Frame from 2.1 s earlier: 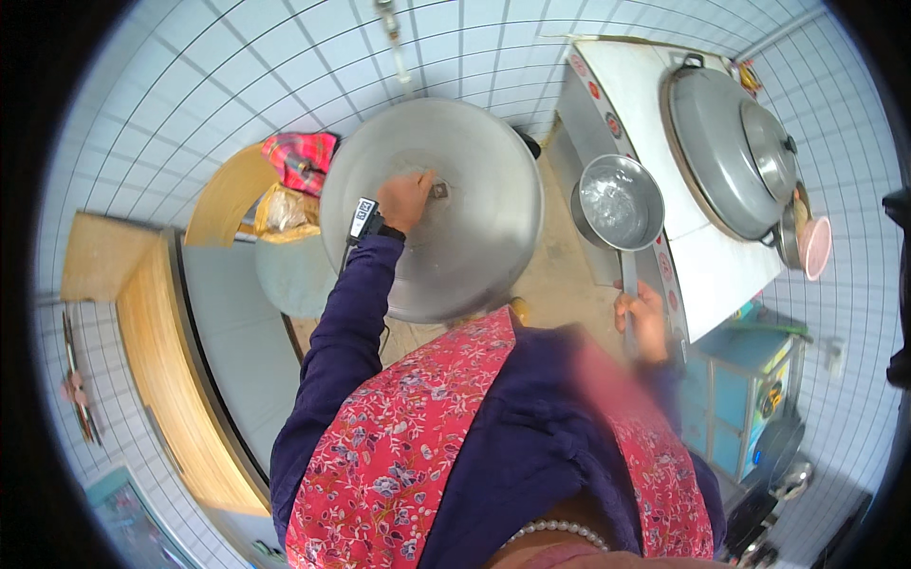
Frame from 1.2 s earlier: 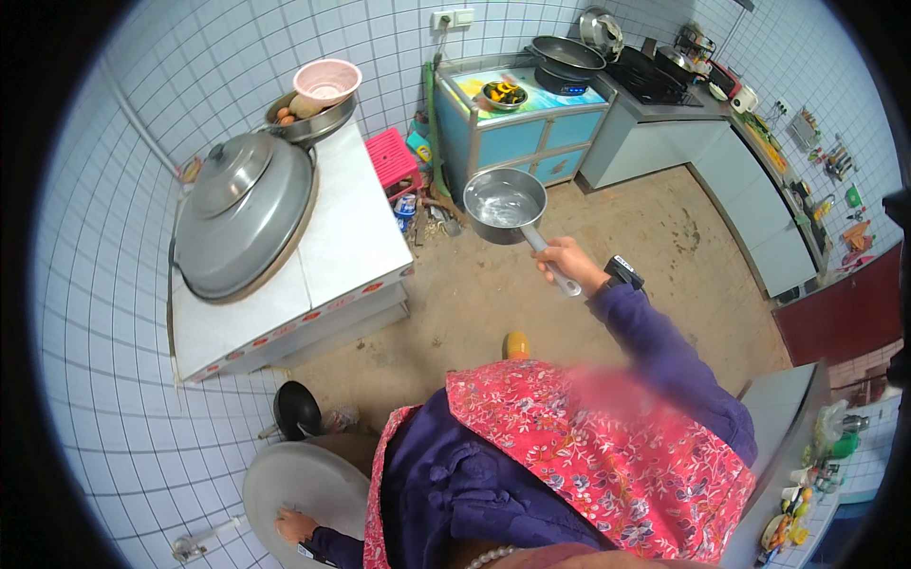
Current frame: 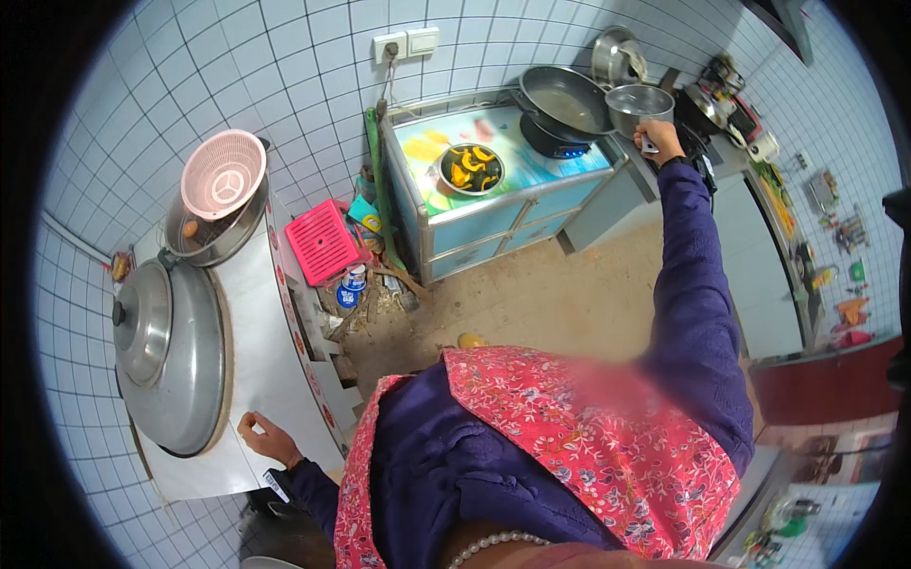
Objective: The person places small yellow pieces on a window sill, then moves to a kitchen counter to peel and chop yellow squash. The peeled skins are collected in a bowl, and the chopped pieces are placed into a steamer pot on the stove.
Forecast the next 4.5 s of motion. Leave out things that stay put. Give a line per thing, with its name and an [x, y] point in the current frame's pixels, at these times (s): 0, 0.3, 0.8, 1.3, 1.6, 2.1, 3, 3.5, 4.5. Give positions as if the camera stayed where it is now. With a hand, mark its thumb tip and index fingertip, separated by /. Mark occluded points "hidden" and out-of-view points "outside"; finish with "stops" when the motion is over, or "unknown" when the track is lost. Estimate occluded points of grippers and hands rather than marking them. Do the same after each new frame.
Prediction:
metal water ladle: [639, 108] [659, 106] [649, 118] [452, 166] [183, 524] hidden hidden hidden hidden
pink plastic colander: [223, 174] [223, 174] [223, 174] [223, 174] [223, 174] [223, 174] [223, 174] [223, 174] [161, 334]
left hand: [254, 414]/[250, 414] [276, 445]/[272, 446] [281, 433]/[277, 433] [275, 539]/[270, 541] outside outside outside outside [178, 460]/[176, 459]
right hand: [638, 126]/[637, 128] [648, 124]/[645, 127] [645, 143]/[644, 150] [509, 224]/[503, 221] [273, 515]/[268, 505] unknown

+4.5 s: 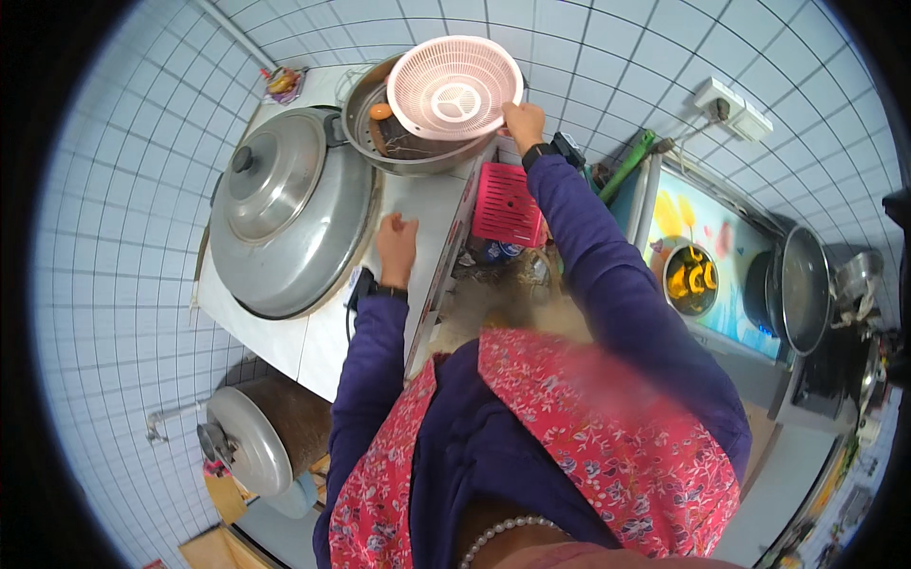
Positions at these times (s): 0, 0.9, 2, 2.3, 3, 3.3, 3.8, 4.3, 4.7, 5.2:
pink plastic colander: [454, 88] [515, 195] [299, 125] stops
steel steamer tray with black handles: [410, 125] [441, 98] [675, 204] [699, 201] [734, 214] [717, 199] stops
round white steamed bun: hidden [442, 60] [708, 168] [734, 171] [761, 185] [745, 165] stops
round white steamed bun: hidden [485, 78] [742, 237] [756, 233] [775, 241] [762, 221] [781, 217] [769, 213] [756, 208] [756, 208]
torn half steamed bun: hidden [428, 97] [654, 190] [683, 188] [729, 203] [712, 190] [721, 187] [680, 148] [708, 151] [708, 151]
brown egg: hidden [405, 64] [637, 125] [666, 120] [708, 139] [685, 123] [680, 116] stops
brown egg: [380, 111] [385, 102] [579, 210] [604, 194] [663, 207] [642, 202] [652, 208] [652, 208] [651, 217] [657, 133]
left hand: [414, 220]/[403, 216] [412, 157]/[423, 154] [585, 250]/[593, 257] [610, 232]/[610, 248] [684, 247]/[673, 263] [669, 246]/[656, 261] [596, 231]/[595, 251] [457, 245]/[456, 248] [466, 252]/[463, 253] [478, 244]/[481, 247]
right hand: [506, 107]/[502, 117] [566, 222]/[559, 228] [717, 268]/[710, 278] [741, 288]/[732, 293] [775, 289]/[769, 291] [766, 272]/[761, 277] [726, 207]/[749, 188] [694, 166]/[692, 138] [658, 226]/[644, 196] [667, 149]/[682, 125]

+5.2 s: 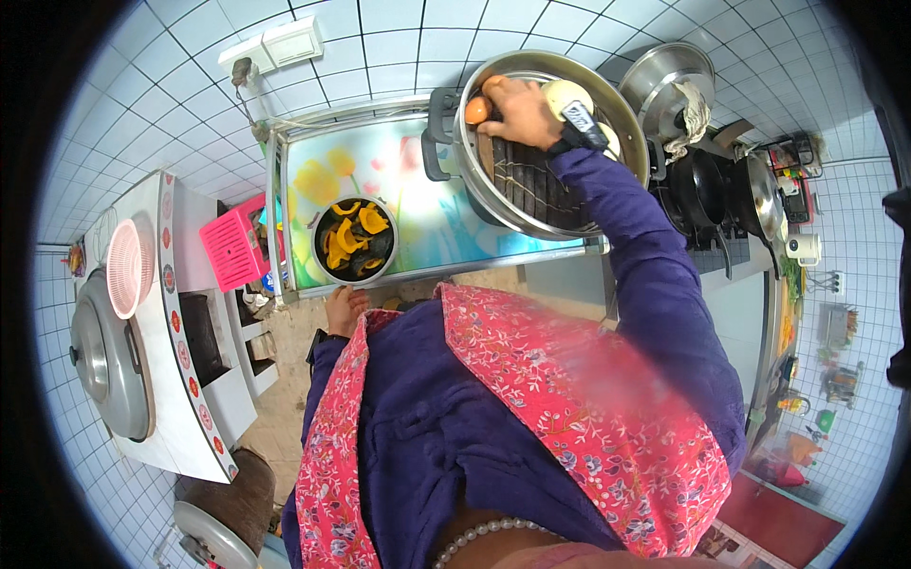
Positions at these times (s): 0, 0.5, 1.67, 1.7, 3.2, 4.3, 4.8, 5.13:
round white steamed bun: [606, 141] [586, 146] [601, 134] [601, 134] [601, 134] [601, 134] hidden hidden
steel bowl of yellow squash pieces: [354, 240] [349, 239] [539, 163] [538, 165] [525, 157] [525, 157] hidden hidden
domed steel steamer lid with black knob: [666, 90] [666, 90] [655, 85] [653, 85] [688, 115] [666, 165] [517, 122] [517, 123]
white dishcloth: [692, 114] [692, 114] [685, 99] [684, 99] [753, 101] [734, 148] [539, 85] [530, 85]
left hand: [348, 285]/[351, 285] [346, 273]/[348, 271] [490, 164]/[490, 169] [490, 165]/[491, 169] [538, 90]/[542, 72] [572, 101]/[568, 86] [338, 202]/[335, 198] [337, 237]/[333, 231]
right hand: [491, 120]/[498, 92] [585, 153]/[600, 119] [677, 103]/[693, 112] [676, 103]/[693, 115] [753, 98]/[758, 94] [735, 146]/[741, 140] [546, 87]/[559, 62] [541, 85]/[552, 62]

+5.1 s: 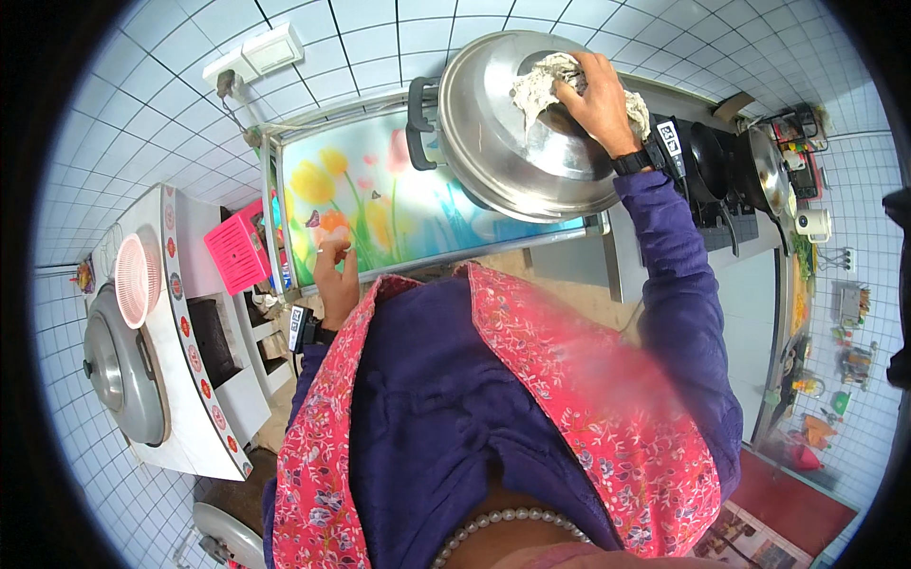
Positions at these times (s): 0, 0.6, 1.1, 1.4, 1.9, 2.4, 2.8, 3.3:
white dishcloth: [552, 85] [600, 62] [421, 215] [417, 193] [313, 191] [505, 240] [583, 189] [635, 205]
left hand: [352, 252]/[347, 246] [362, 244]/[357, 236] [338, 285]/[336, 280] [319, 333]/[315, 329] [316, 360]/[314, 357] [340, 267]/[341, 264] [407, 270]/[408, 265] [450, 261]/[450, 256]
right hand: [560, 82]/[571, 56] [642, 51]/[630, 51] [430, 228]/[432, 210] [406, 212]/[423, 181] [318, 218]/[312, 204] [504, 247]/[502, 233] [571, 197]/[578, 185] [634, 224]/[642, 211]

